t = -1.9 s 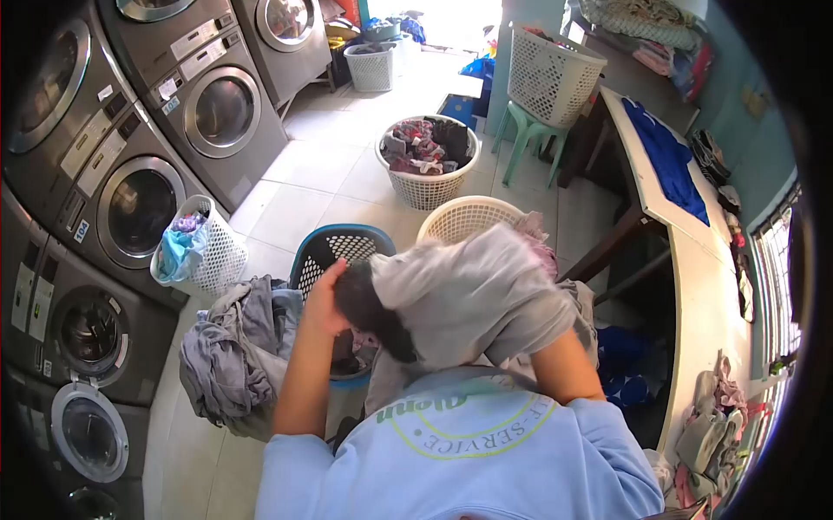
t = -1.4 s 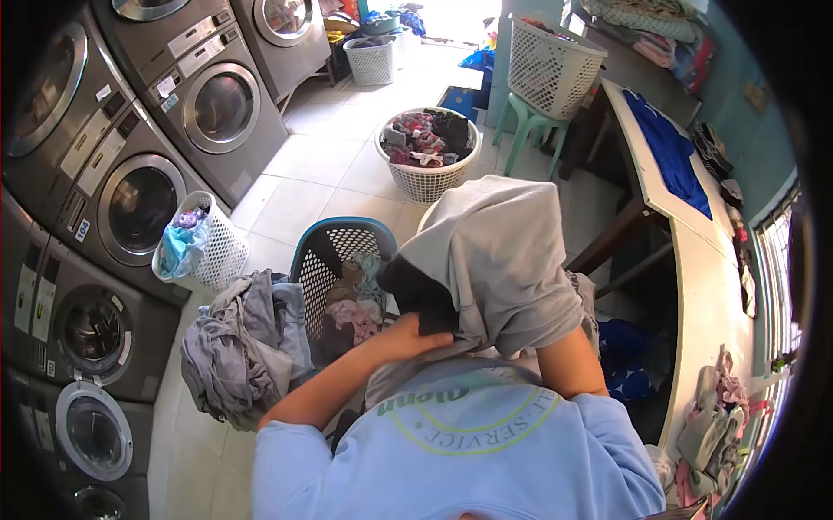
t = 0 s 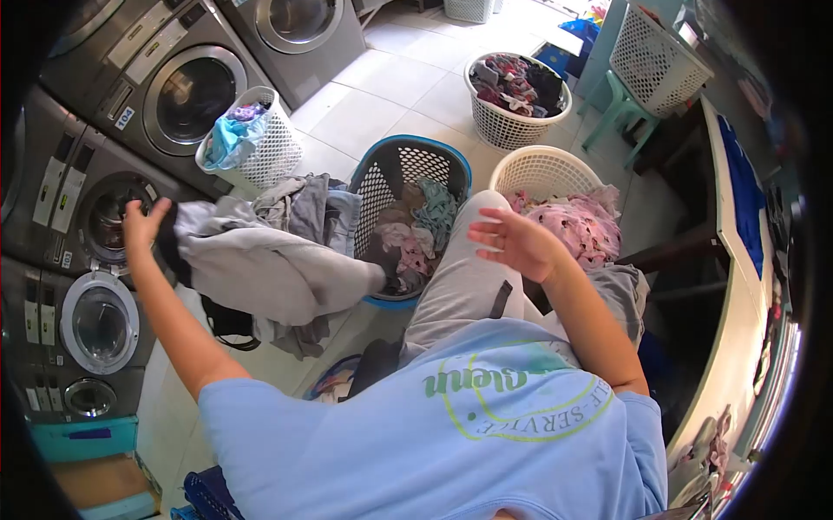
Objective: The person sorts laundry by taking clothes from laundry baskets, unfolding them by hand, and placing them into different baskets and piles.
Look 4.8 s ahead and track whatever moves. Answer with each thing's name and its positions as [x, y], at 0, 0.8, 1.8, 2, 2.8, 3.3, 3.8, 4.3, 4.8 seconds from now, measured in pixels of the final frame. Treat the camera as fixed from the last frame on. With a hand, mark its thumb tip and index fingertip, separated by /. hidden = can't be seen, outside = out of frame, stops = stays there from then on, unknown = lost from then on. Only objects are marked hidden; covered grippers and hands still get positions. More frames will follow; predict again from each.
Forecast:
mint green garment: [436, 211] [434, 199] [508, 164] [553, 113] [666, 212] [648, 219] [595, 215] [611, 221] [540, 193]
blue-gray garment: hidden hidden [405, 236] [404, 211] [446, 246] [434, 220] [491, 169] [599, 175] [540, 191]
left hand: [164, 198]/[140, 200] [444, 205]/[428, 195] [509, 205]/[511, 159] [544, 138]/[546, 74] [593, 217]/[593, 198] [493, 225]/[488, 222] [526, 104]/[580, 132] [466, 156]/[470, 156] [412, 244]/[410, 245]
right hand: [499, 211]/[479, 215] [471, 211]/[470, 207] [516, 178]/[515, 162] [589, 160]/[583, 157] [716, 198]/[698, 173] [675, 204]/[662, 194] [602, 203]/[596, 180] [662, 187]/[661, 171] [570, 190]/[572, 192]

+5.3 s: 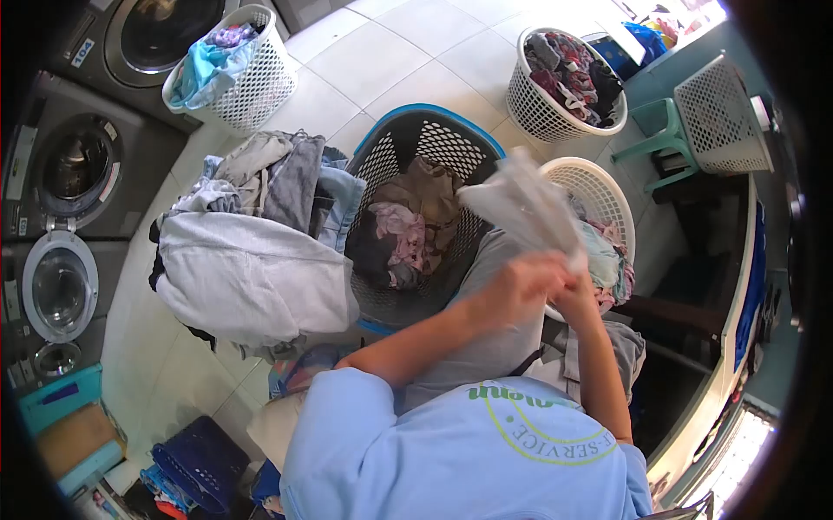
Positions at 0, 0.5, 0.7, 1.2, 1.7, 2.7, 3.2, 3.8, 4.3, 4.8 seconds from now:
small white garment: [527, 208] [650, 259] [630, 264] hidden hidden hidden hidden [558, 247] stops
long pink garment: [401, 234] [398, 223] [392, 224] [552, 262] [603, 240] [604, 255] stops
dark purple-gray top: [368, 253] [368, 253] [368, 253] [368, 253] [368, 253] [374, 237] [526, 249] [569, 303] [686, 442] [720, 433]
left hand: [543, 265]/[550, 263] [418, 233]/[411, 227] [443, 218]/[442, 221] [617, 364]/[629, 357] [602, 282]/[591, 203] [392, 248]/[363, 243] [530, 344]/[547, 347] [546, 414]/[592, 380] [638, 440]/[659, 424] [738, 353]/[753, 348]
right hand: [550, 275]/[561, 240] [664, 265]/[670, 255] [648, 266]/[649, 258] [563, 284]/[566, 256] [638, 310]/[650, 286] [670, 277]/[675, 267] [629, 296]/[628, 265] [538, 391]/[552, 380] unknown

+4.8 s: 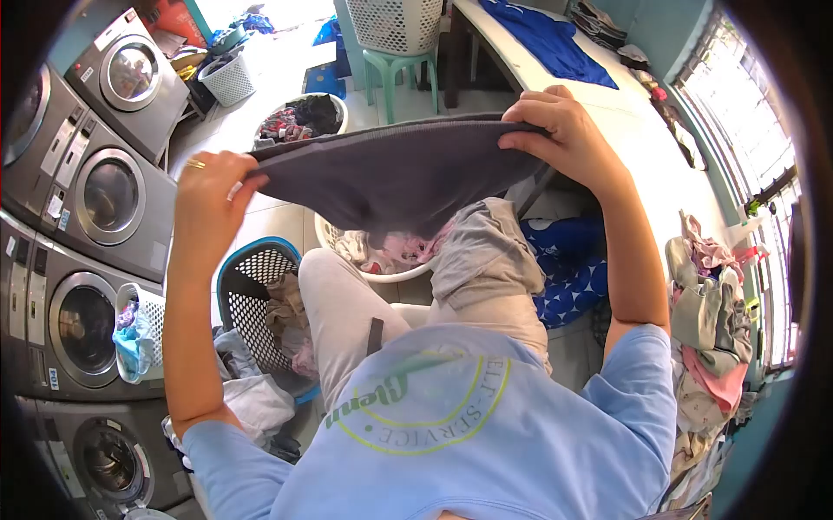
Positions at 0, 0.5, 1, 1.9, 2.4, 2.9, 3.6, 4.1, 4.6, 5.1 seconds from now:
dark purple-gray top: [391, 172] [416, 201] [358, 237] [480, 250] [388, 232] [263, 296] [351, 281] [602, 106] [614, 133] [614, 133]
gray ribbed top: [484, 253] [484, 253] [484, 253] [492, 246] [498, 241] [420, 200] [312, 209] [620, 35] hidden hidden
left hand: [258, 181]/[249, 168] [384, 205]/[373, 131] [274, 171]/[269, 175] [449, 301]/[443, 276] [330, 208]/[344, 207] [194, 313]/[214, 284] [356, 279]/[327, 241] [351, 301]/[318, 254] [282, 311]/[292, 319] [316, 330]/[308, 335]
right hand: [511, 139]/[517, 125] [463, 148]/[464, 131] [466, 203]/[463, 190] [534, 268]/[536, 253] [543, 213]/[538, 203] [392, 130]/[384, 102] [352, 258]/[334, 168] [684, 71]/[701, 81] [475, 216]/[475, 194] [448, 222]/[457, 217]

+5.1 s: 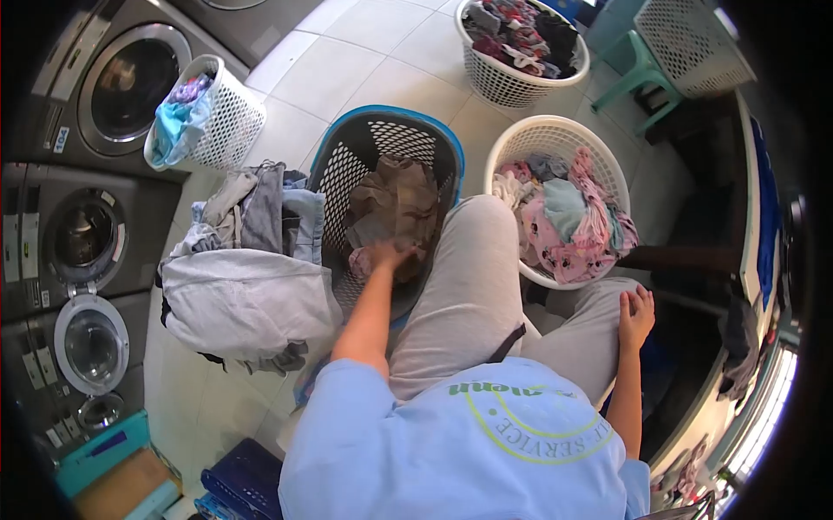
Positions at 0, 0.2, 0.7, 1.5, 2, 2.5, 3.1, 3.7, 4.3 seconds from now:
tan camouflage pants: [394, 204] [393, 201] [541, 262] [690, 269] [620, 297] [591, 296] [555, 211] [144, 310] [207, 307]
left hand: [405, 246]/[391, 242] [416, 224]/[410, 225] [576, 424]/[568, 415] [367, 282]/[362, 239] [421, 438]/[441, 391] [601, 345]/[634, 303] outside unknown
right hand: [623, 295]/[628, 293] [623, 292]/[627, 292] [626, 270]/[609, 257] [761, 284]/[758, 247] [726, 291]/[718, 246] [706, 352]/[691, 325] [721, 272]/[709, 254] [592, 283]/[586, 275] [455, 258]/[460, 249]

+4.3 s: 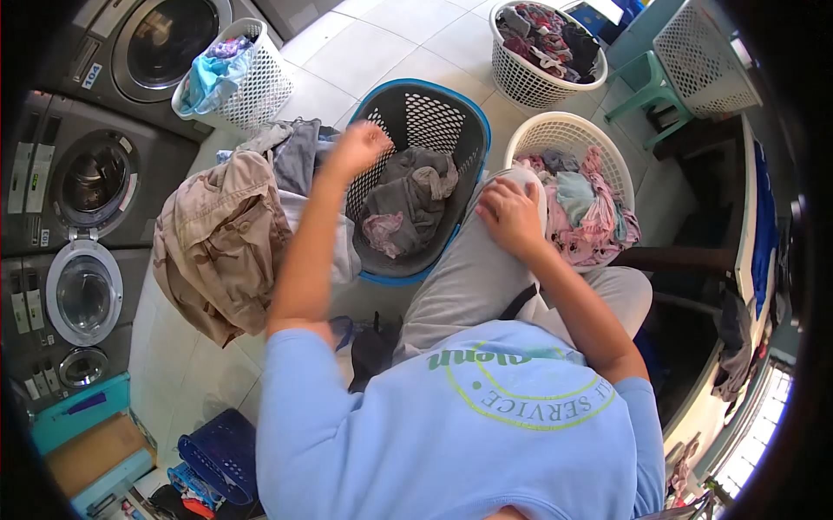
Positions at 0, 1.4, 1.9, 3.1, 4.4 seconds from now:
small light pink garment: [384, 233] [492, 221] [497, 264] [673, 215] [680, 496]
white garment with straps: hidden [422, 182] [478, 138] [701, 177] hidden
gray sweatpants with drawstring: [414, 192] [414, 192] [414, 192] [421, 179] [540, 273]
left hand: [382, 145]/[375, 143] [439, 187]/[437, 182] [491, 178]/[492, 164] [382, 173]/[390, 160] [471, 293]/[496, 235]
right hand: [483, 206]/[487, 200] [500, 197]/[509, 180] [487, 197]/[487, 176] [687, 209]/[698, 208] [682, 509]/[676, 519]

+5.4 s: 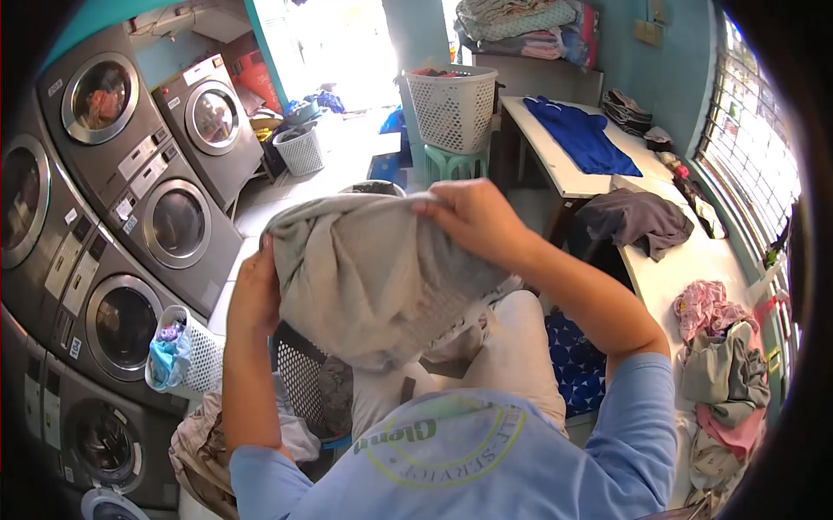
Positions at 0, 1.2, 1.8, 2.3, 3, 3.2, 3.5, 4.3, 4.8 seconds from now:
gray sweatpants with drawstring: [371, 276] [394, 281] [262, 232] [325, 230] [176, 445] [229, 455] [241, 453] [229, 457] [217, 465]
left hand: [266, 232]/[299, 237] [340, 233]/[349, 229] [289, 301]/[202, 306] [271, 286]/[266, 275] [92, 394]/[76, 384] [184, 408]/[156, 412] [205, 409]/[176, 410] [187, 417]/[172, 419] [296, 345]/[296, 352]
right hand: [424, 212]/[428, 203] [404, 168]/[402, 178] [206, 94]/[190, 124] [364, 67]/[339, 88] [499, 295]/[503, 288] stops

